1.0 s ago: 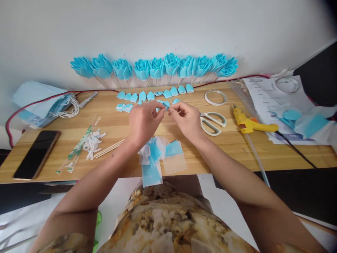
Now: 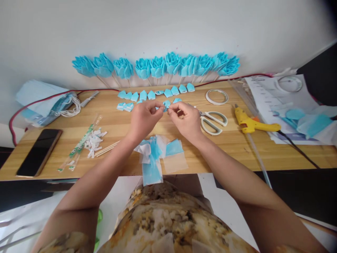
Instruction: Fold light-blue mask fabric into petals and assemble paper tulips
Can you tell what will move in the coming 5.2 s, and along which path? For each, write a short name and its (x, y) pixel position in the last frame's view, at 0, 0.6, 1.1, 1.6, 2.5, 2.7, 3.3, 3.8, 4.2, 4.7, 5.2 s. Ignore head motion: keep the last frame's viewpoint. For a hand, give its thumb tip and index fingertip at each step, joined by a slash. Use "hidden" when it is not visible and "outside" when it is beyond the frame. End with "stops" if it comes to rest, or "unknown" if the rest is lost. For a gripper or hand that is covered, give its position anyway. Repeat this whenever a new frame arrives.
left hand: (161, 109)/(163, 112) (161, 108)/(161, 112) (156, 98)/(157, 100) (163, 112)/(160, 113) (162, 110)/(160, 112) (154, 100)/(157, 104) (162, 109)/(163, 113) (159, 110)/(163, 113) stops

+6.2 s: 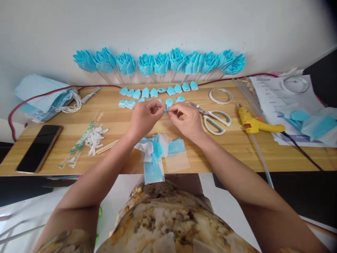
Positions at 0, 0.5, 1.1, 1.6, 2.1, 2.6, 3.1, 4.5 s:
left hand: (162, 109)/(164, 112) (162, 110)/(165, 111) (162, 110)/(163, 112) (163, 107)/(162, 110) (161, 101)/(161, 100) (166, 110)/(163, 111) (166, 113)/(162, 115) (163, 111)/(159, 120)
right hand: (170, 113)/(168, 116) (170, 112)/(169, 115) (170, 112)/(169, 115) (169, 111)/(170, 114) (170, 109)/(171, 112) (167, 114)/(168, 116) (167, 115)/(171, 117) (171, 111)/(175, 114)

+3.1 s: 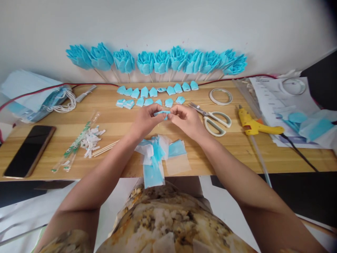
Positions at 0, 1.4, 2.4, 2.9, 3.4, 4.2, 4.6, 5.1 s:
left hand: (167, 114)/(162, 116) (163, 112)/(159, 121) (162, 112)/(156, 121) (162, 113)/(155, 122) (161, 111)/(157, 120) stops
right hand: (168, 116)/(172, 119) (172, 112)/(176, 116) (170, 111)/(169, 114) (170, 112)/(168, 114) (170, 112)/(167, 114) (168, 114)/(164, 110) (168, 115)/(167, 114) (168, 118)/(166, 106)

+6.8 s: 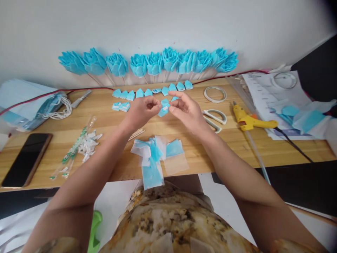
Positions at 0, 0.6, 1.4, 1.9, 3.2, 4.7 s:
left hand: (160, 107)/(159, 110) (164, 105)/(162, 111) (164, 106)/(163, 109) (163, 114)/(162, 116) stops
right hand: (168, 108)/(167, 94) (168, 111)/(165, 94) (167, 113)/(163, 96) (165, 114)/(162, 98) (167, 111)/(164, 115) (169, 111)/(167, 116)

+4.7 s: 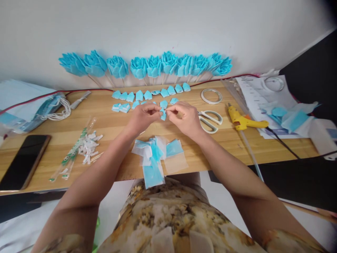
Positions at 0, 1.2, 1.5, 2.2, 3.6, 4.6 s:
right hand: (169, 112)/(167, 117) (166, 114)/(159, 106) (163, 114)/(160, 105) (165, 112)/(163, 113) (166, 113)/(165, 117) (168, 112)/(167, 117)

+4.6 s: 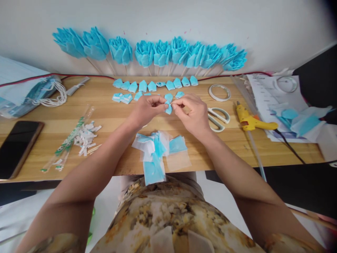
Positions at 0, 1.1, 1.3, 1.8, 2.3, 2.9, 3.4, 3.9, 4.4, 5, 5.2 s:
small light-blue fabric petal piece: (169, 108) (169, 109) (169, 108) (169, 109) (169, 106) (171, 110) (170, 106) (171, 103) stops
left hand: (167, 107)/(166, 108) (168, 107)/(166, 108) (169, 108)/(166, 109) (170, 107)/(167, 108) (171, 105)/(167, 107) (176, 110)/(167, 113) (169, 106)/(166, 108) (172, 105)/(167, 106) (167, 100)/(166, 106) (166, 105)/(162, 106) (163, 103)/(160, 105)
right hand: (174, 105)/(172, 110) (172, 105)/(170, 109) (172, 105)/(171, 108) (174, 105)/(173, 110) (178, 100)/(173, 104) (169, 108)/(168, 96) (179, 95)/(173, 89) (173, 103)/(170, 91) (174, 101)/(171, 89) (174, 101)/(171, 91) (174, 102)/(170, 92)

